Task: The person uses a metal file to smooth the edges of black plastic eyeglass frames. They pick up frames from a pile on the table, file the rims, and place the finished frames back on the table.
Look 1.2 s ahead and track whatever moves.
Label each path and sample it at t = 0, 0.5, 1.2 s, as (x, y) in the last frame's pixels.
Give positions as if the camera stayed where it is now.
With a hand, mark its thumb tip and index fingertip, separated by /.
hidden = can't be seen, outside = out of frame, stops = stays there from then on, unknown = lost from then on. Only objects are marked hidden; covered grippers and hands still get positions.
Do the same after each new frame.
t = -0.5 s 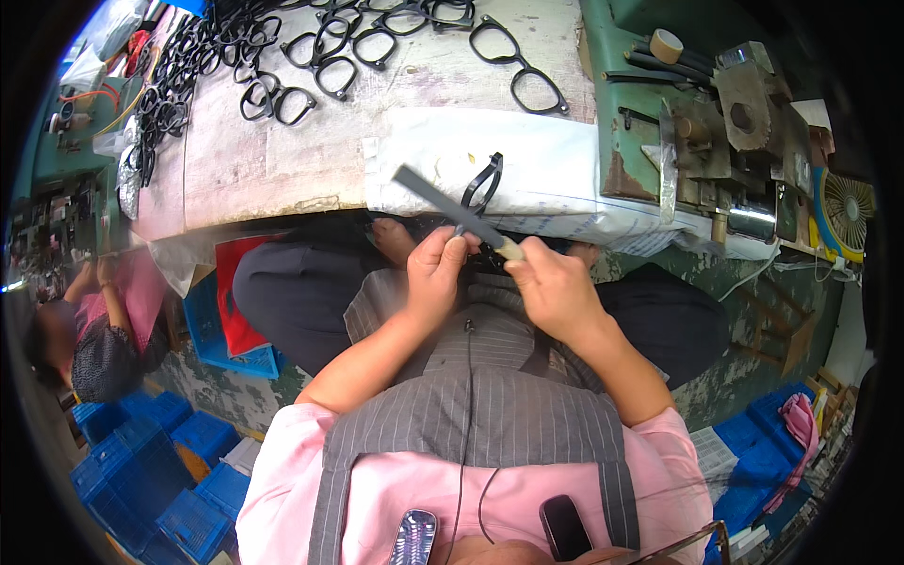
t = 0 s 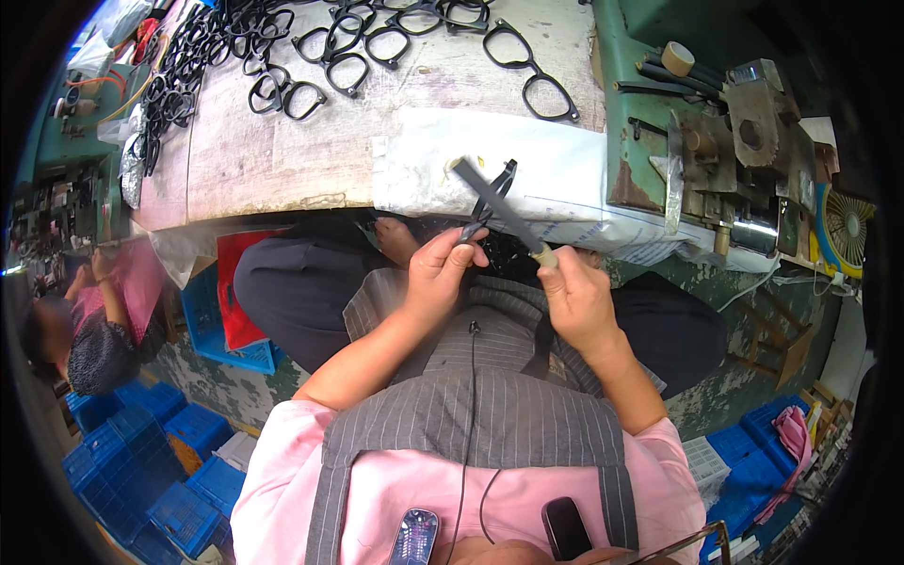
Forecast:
flat metal file with pale handle: (506, 213) (457, 210) (456, 225)
right hand: (537, 267)/(553, 271) (504, 258)/(526, 260) (500, 271)/(521, 276)

